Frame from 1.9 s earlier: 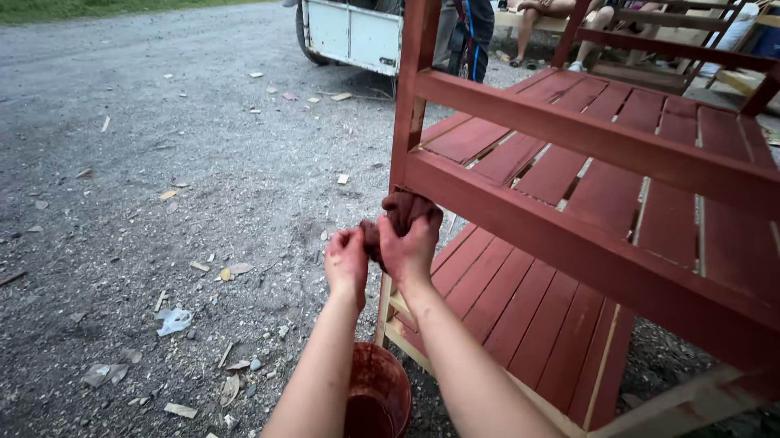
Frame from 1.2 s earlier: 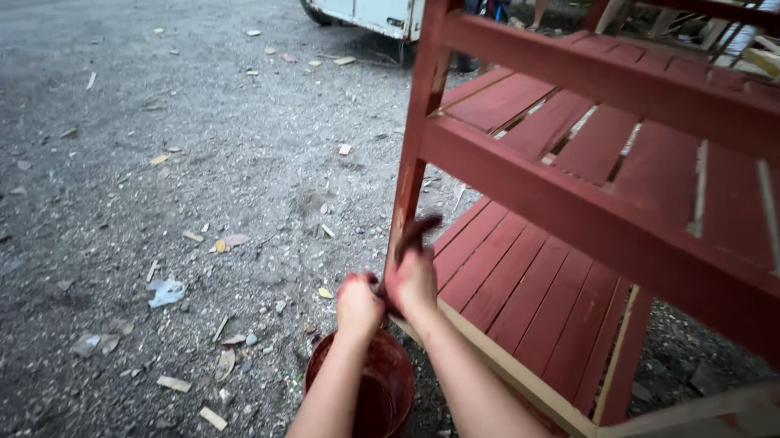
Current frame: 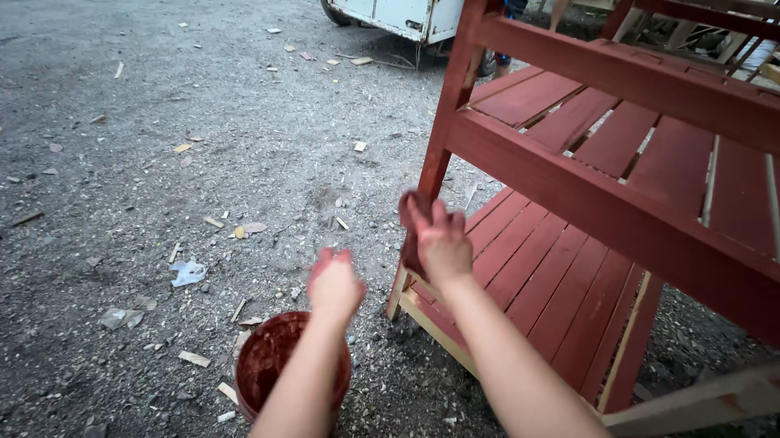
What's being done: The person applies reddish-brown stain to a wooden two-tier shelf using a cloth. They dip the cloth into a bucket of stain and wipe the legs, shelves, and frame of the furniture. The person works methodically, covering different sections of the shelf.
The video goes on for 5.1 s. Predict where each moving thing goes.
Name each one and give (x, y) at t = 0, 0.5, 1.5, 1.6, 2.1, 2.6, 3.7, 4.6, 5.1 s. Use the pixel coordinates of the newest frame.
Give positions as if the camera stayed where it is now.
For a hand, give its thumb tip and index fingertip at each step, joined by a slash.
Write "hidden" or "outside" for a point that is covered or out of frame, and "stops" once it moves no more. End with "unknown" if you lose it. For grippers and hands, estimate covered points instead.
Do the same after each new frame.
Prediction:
stain-soaked reddish-brown cloth: (412, 229) (414, 219) (410, 234) (411, 248) (417, 255) (425, 269) (408, 278) (413, 276) (416, 289)
left hand: (351, 286)/(344, 259) (386, 248)/(389, 230) (389, 305)/(395, 288) (391, 308)/(395, 290) (392, 287)/(391, 262) (399, 244)/(393, 242) (392, 267)/(392, 262) (405, 318)/(409, 311) (387, 318)/(391, 317)
right hand: (429, 232)/(408, 201) (435, 231)/(417, 193) (432, 253)/(415, 223) (441, 262)/(419, 230) (437, 246)/(415, 217) (418, 262)/(423, 246) (403, 274)/(412, 271) (416, 275)/(424, 255) (416, 317)/(395, 310)

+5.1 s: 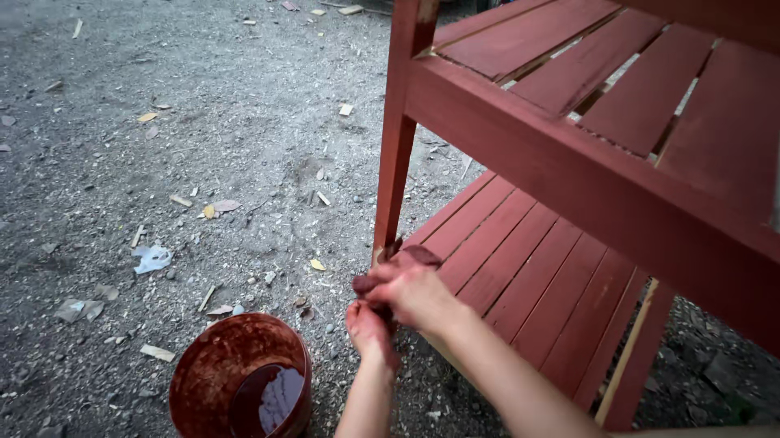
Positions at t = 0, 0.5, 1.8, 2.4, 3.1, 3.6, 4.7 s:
stain-soaked reddish-brown cloth: (396, 270) (388, 254) (512, 360) (514, 397) (524, 429) (532, 357) (643, 377)
left hand: (369, 299)/(373, 298) (373, 299)/(372, 288) (461, 345)/(462, 312) (458, 352)/(464, 310) (527, 372)/(535, 376) (553, 383)/(554, 352) (648, 311)/(647, 285)
right hand: (397, 301)/(373, 295) (383, 268)/(404, 252) (523, 400)/(519, 351) (522, 411)/(541, 378) outside/(604, 408) (600, 409)/(624, 388) (582, 403)/(610, 372)

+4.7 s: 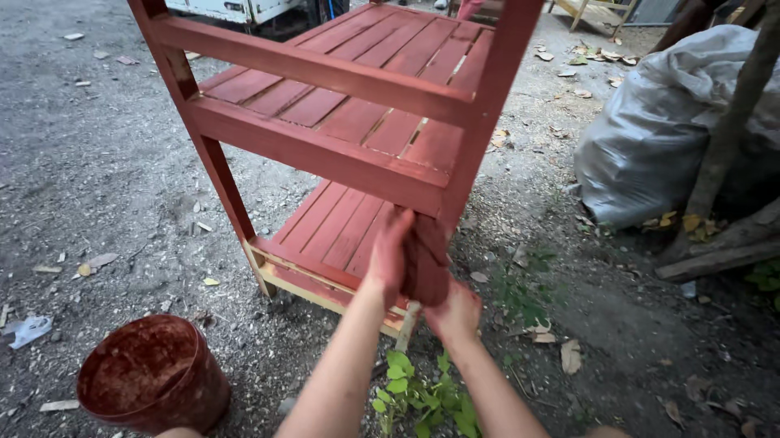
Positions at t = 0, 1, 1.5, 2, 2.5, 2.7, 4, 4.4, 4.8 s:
stain-soaked reddish-brown cloth: (423, 258) (414, 273) (439, 252) (434, 205) (442, 235) (431, 265) (480, 200) (532, 116) (552, 78)
wooden slatted shelf: (360, 152) (360, 152) (360, 152) (360, 152) (360, 152) (360, 152) (380, 144) (406, 99) (413, 84)
left hand: (405, 217)/(414, 204) (398, 253)/(393, 245) (453, 256)/(445, 236) (445, 219)/(434, 202) (449, 248)/(439, 233) (438, 275)/(429, 274) (428, 194)/(438, 196) (456, 143)/(463, 136) (437, 249)/(443, 228)
right hand: (421, 298)/(434, 272) (432, 286)/(432, 266) (486, 240)/(485, 221) (483, 239)/(479, 226) (483, 257)/(479, 245) (482, 276)/(478, 264) (488, 163)/(541, 162) (546, 72)/(590, 75) (569, 27)/(616, 31)

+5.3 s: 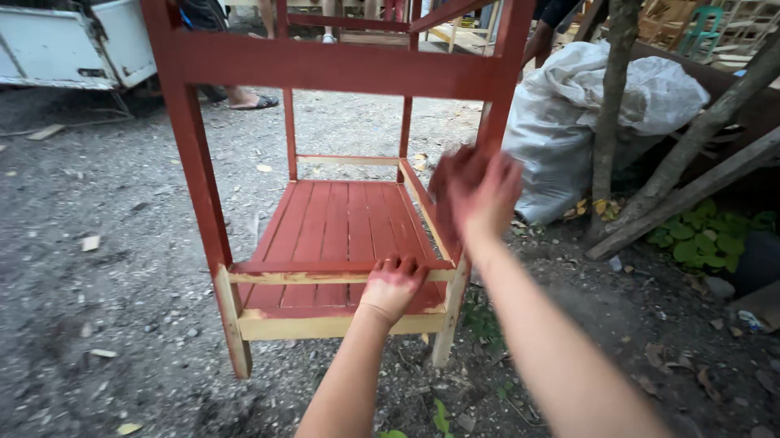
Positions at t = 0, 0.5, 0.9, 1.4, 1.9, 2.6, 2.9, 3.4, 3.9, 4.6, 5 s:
stain-soaked reddish-brown cloth: (458, 195) (458, 166) (442, 210) (438, 58) (469, 96) (463, 249) (466, 153) (464, 174) (463, 270) (467, 240) (475, 291)
wooden slatted shelf: (345, 128) (356, 107) (362, 82) (360, 66) (353, 62) (353, 65) (359, 67) (358, 76) (359, 77) (361, 79) (355, 80)
left hand: (412, 279)/(420, 267) (405, 218)/(414, 201) (394, 176)/(400, 161) (399, 154)/(401, 138) (404, 153)/(409, 136) (407, 149)/(412, 134) (414, 153)/(417, 132) (411, 153)/(415, 133) (409, 150)/(412, 132) (405, 149)/(410, 132) (412, 143)/(416, 130)
right hand: (451, 172)/(494, 145) (462, 135)/(483, 129) (448, 188)/(461, 180) (443, 39)/(451, 14) (453, 91)/(486, 58) (449, 248)/(471, 232) (456, 165)/(472, 152) (455, 187)/(471, 171) (452, 277)/(469, 255) (473, 221)/(465, 220) (466, 272)/(472, 257)

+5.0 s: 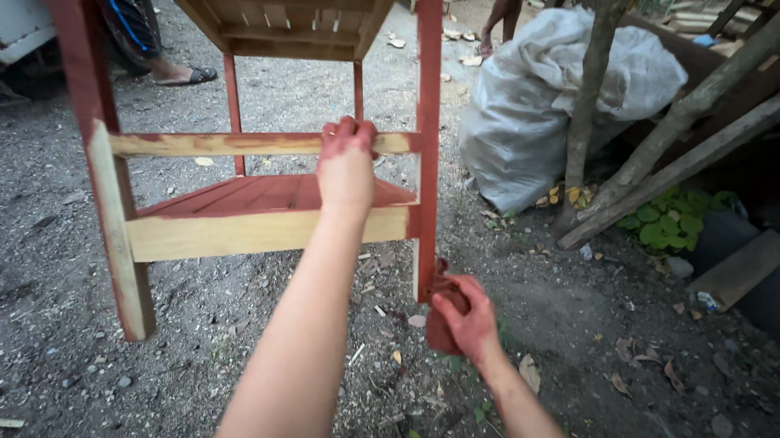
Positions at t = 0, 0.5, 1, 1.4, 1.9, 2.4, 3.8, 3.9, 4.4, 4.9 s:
stain-soaked reddish-brown cloth: (445, 316) (423, 260) (417, 248) (404, 311) (399, 285) (382, 271) (393, 256) (389, 295) (394, 259) (415, 187)
left hand: (365, 149)/(369, 134) (379, 142)/(382, 130) (386, 140)/(388, 127) (388, 143)/(392, 126) (389, 137)/(389, 123) (381, 139)/(385, 118) (384, 135)/(386, 118) (385, 134)/(386, 117) (384, 141)/(387, 132) (377, 151)/(382, 142)
right hand: (434, 295)/(440, 276) (406, 294)/(387, 270) (409, 273)/(406, 263) (404, 310)/(398, 298) (377, 275)/(379, 269) (345, 243)/(345, 255) (399, 289)/(389, 277) (398, 300)/(393, 292) (411, 279)/(406, 251) (420, 222)/(417, 192)

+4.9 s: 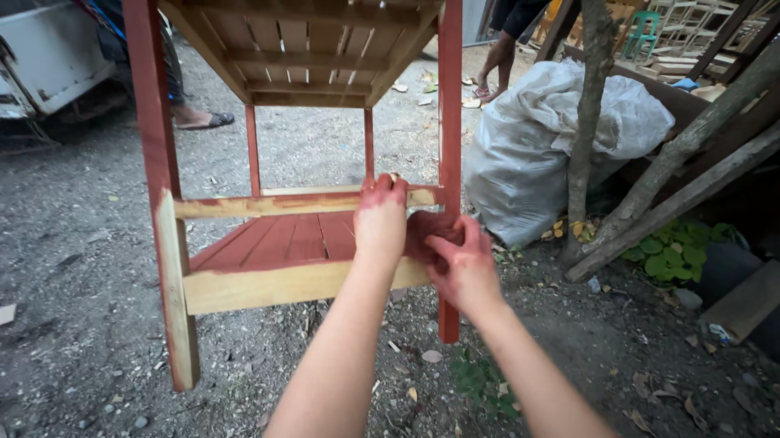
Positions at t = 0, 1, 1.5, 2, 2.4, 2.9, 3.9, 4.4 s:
stain-soaked reddish-brown cloth: (429, 234) (424, 190) (365, 208) (285, 200) (418, 209) (428, 216) (202, 196) (211, 208)
left hand: (394, 201)/(399, 192) (302, 252)/(291, 228) (299, 251)/(286, 232) (305, 257)/(286, 227) (306, 254)/(294, 226) (310, 252)/(289, 222) (305, 247)/(287, 228) (312, 265)/(288, 237)
right hand: (435, 266)/(431, 238) (422, 211)/(429, 187) (376, 212)/(376, 201) (309, 214)/(292, 196) (421, 199)/(428, 196) (447, 206)/(456, 190) (227, 206)/(202, 198) (227, 220)/(206, 208)

